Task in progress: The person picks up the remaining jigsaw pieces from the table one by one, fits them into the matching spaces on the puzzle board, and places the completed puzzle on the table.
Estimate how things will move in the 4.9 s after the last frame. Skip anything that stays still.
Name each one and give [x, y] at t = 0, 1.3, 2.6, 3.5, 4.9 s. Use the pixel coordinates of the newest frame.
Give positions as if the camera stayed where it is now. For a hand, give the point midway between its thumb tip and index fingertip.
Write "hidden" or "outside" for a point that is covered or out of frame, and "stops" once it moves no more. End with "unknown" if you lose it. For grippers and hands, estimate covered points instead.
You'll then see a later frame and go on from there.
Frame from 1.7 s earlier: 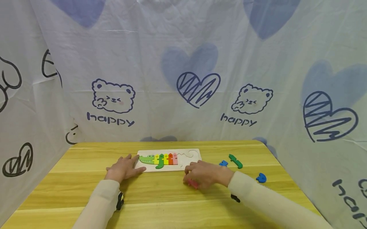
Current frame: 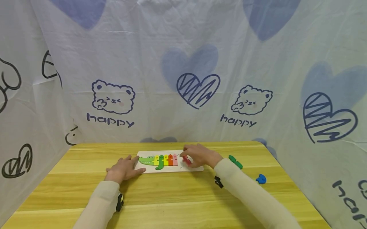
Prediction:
pink jigsaw piece: [187, 161] [181, 158] [179, 158] stops
right hand: [182, 159] [179, 158] [179, 161] [184, 154] [228, 160]

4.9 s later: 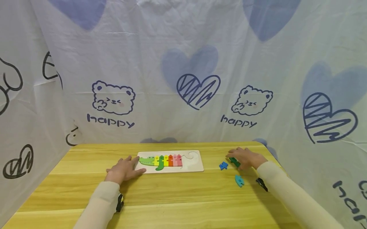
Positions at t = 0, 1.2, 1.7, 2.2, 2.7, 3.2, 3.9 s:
dark green leg jigsaw piece: [235, 162] [235, 163] [231, 160] [225, 157] [214, 156] [202, 155] [189, 160]
right hand: [228, 161] [229, 162] [225, 159] [219, 156] [208, 154] [196, 154] [184, 159]

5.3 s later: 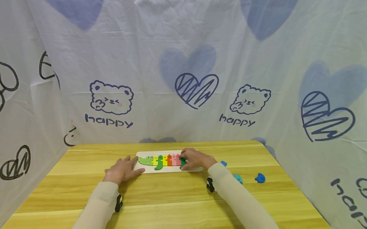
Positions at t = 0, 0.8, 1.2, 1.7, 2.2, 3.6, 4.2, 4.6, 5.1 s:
blue body jigsaw piece: [224, 163] [224, 163] [224, 163] [224, 163] [223, 165] [221, 168] [216, 167] [206, 164] [197, 160]
right hand: [179, 161] [188, 159] [197, 159] [213, 161] [218, 164] [216, 167] [211, 165] [202, 162] [193, 159]

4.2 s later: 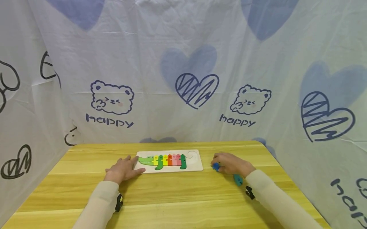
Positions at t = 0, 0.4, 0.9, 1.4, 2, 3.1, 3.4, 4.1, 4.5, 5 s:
blue body jigsaw piece: [216, 167] [207, 164] [197, 160] [194, 159] [190, 160] stops
right hand: [211, 165] [202, 162] [193, 159] [191, 159] [187, 159] [184, 158] [184, 158] [184, 158] [187, 157] [205, 160]

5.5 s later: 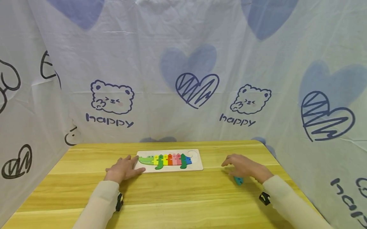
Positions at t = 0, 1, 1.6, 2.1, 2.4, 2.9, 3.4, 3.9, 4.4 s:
turquoise jigsaw piece: [239, 181] [235, 177] [235, 176] [231, 171] [223, 166] [208, 160] [199, 158] [195, 158] [194, 158]
right hand: [222, 168] [229, 177] [230, 176] [225, 169] [217, 165] [204, 160] [196, 158] [192, 158] [191, 157]

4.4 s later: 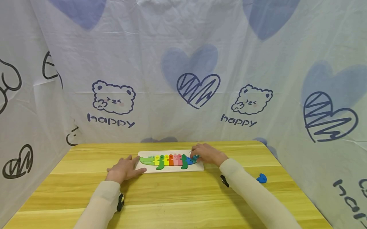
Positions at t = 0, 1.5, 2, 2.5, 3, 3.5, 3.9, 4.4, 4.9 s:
rounded blue tail jigsaw piece: [262, 179] [262, 179] [262, 179] [261, 178] [261, 178] [255, 175] [238, 173] [226, 174] [226, 173]
right hand: [192, 158] [204, 159] [229, 165] [250, 177] [254, 179] [248, 175] [233, 173] [221, 173] [219, 172]

